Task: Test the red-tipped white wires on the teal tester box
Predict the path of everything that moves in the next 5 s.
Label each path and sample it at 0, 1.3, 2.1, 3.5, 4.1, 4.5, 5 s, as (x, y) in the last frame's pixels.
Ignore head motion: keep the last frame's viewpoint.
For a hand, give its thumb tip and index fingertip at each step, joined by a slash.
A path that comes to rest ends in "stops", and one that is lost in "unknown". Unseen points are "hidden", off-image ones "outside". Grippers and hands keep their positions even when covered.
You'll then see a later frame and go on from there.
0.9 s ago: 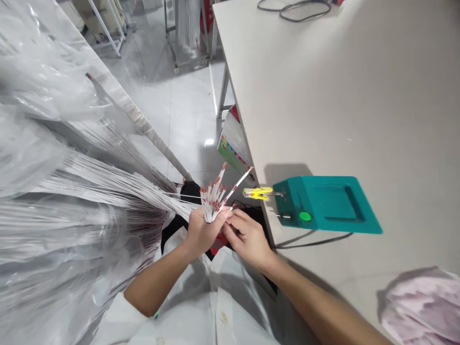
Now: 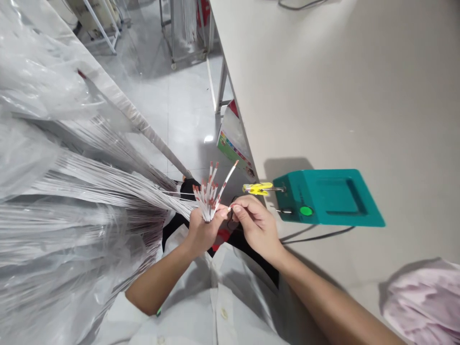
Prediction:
bundle of red-tipped white wires: (208, 204) (209, 204) (212, 205) (224, 190) (231, 183) (230, 185) (215, 189)
left hand: (227, 209)/(229, 220) (229, 213)/(228, 221) (229, 214)/(228, 223) (235, 200)/(234, 189) (244, 193)/(243, 182) (242, 195)/(240, 185) (234, 199)/(232, 186)
right hand: (235, 206)/(231, 214) (235, 213)/(229, 212) (237, 213)/(228, 214) (273, 190)/(265, 179) (279, 186)/(272, 192) (262, 193)/(258, 172) (256, 198)/(250, 185)

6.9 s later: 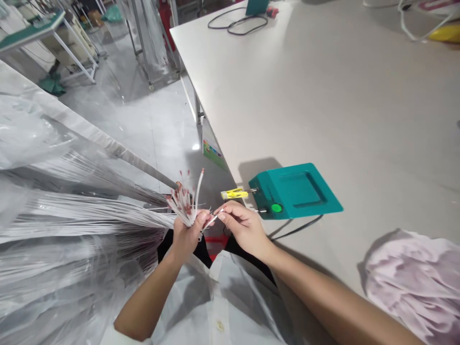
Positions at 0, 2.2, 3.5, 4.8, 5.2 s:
bundle of red-tipped white wires: (187, 210) (158, 227) (193, 209) (189, 209) (185, 207)
left hand: (207, 212)/(211, 214) (172, 226)/(178, 220) (208, 212)/(213, 211) (210, 220)/(208, 230) unknown

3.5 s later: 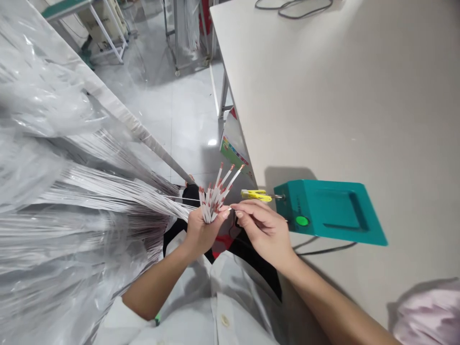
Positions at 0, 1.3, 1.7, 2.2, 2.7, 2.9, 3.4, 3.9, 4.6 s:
bundle of red-tipped white wires: (211, 205) (208, 204) (204, 202) (200, 200) (196, 198) (199, 202) (191, 207) (204, 214) hidden
left hand: (227, 211)/(232, 211) (228, 219)/(223, 228) unknown
right hand: (239, 212)/(231, 209) (232, 222)/(225, 221) (213, 214)/(209, 208) unknown

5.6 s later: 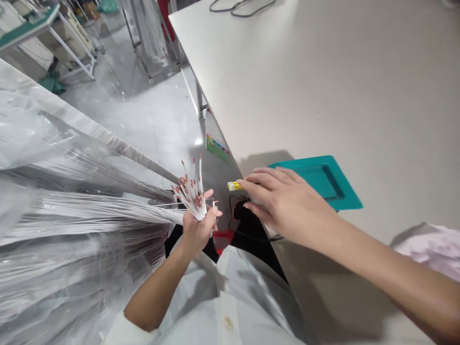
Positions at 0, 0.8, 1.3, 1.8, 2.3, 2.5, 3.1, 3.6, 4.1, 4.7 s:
bundle of red-tipped white wires: (195, 202) (207, 184) (212, 185) (197, 193) (194, 205) (197, 207) (197, 208) (202, 215) (203, 208) (202, 187)
left hand: (216, 208)/(212, 192) (228, 190)/(224, 179) (229, 193)/(227, 182) (217, 200)/(216, 188) (217, 211)/(217, 198) (218, 214)/(218, 199) (216, 215)/(221, 202) (219, 216)/(222, 213) (223, 213)/(224, 202) (224, 193)/(222, 182)
right hand: (249, 199)/(240, 188) (254, 183)/(258, 188) (250, 191)/(245, 179) (237, 197)/(230, 186) (224, 209)/(216, 204) (223, 210)/(219, 205) (225, 211)/(218, 210) (216, 207)/(222, 213) (231, 209)/(226, 212) (254, 185)/(247, 186)

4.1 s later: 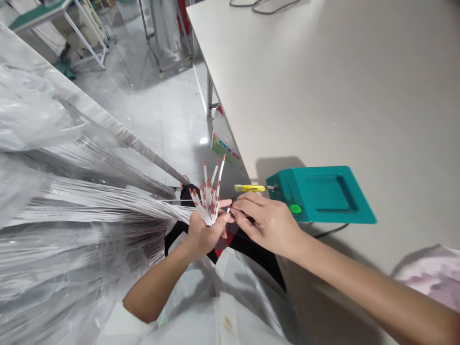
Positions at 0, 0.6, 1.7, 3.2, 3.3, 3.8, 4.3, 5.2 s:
bundle of red-tipped white wires: (208, 207) (209, 186) (211, 186) (186, 204) (199, 208) (182, 208) (198, 208) (191, 209)
left hand: (229, 214)/(230, 203) (231, 194)/(229, 183) (231, 194)/(229, 184) (209, 209)/(206, 202) (219, 215)/(218, 218) (203, 205)/(209, 207) (216, 211)/(219, 206) (213, 210)/(215, 218)
right hand: (238, 211)/(232, 213) (262, 189)/(255, 189) (254, 193)/(249, 175) (221, 209)/(216, 201) (218, 212)/(211, 208) (221, 207)/(218, 216) (221, 206)/(215, 208) (224, 204)/(217, 203)

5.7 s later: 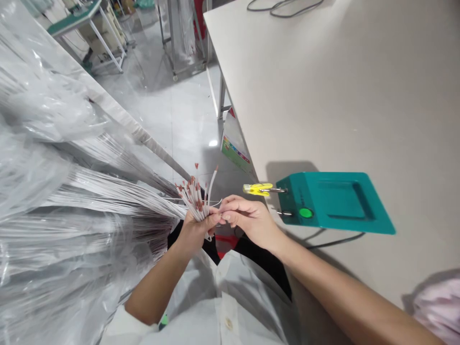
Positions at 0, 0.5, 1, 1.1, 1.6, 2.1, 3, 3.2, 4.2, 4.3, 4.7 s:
bundle of red-tipped white wires: (198, 204) (201, 207) (197, 204) (195, 204) (203, 208) (195, 210) (199, 210) (209, 210) (224, 182) (225, 183) (227, 186)
left hand: (221, 213)/(221, 221) (223, 211)/(225, 214) (217, 208)/(222, 216) (216, 207)/(220, 213) (221, 215)/(222, 220) (215, 215)/(217, 221) (219, 216)/(221, 223) (224, 219)/(224, 223) (244, 191)/(241, 179) (245, 191)/(241, 180) (245, 194)/(243, 182)
right hand: (223, 213)/(219, 215) (228, 207)/(221, 205) (230, 212)/(226, 213) (231, 208)/(225, 207) (229, 213)/(223, 213) (225, 205)/(221, 206) (226, 215)/(219, 216) (228, 216)/(225, 218) (277, 188)/(271, 193) (277, 188)/(272, 194) (265, 193)/(259, 177)

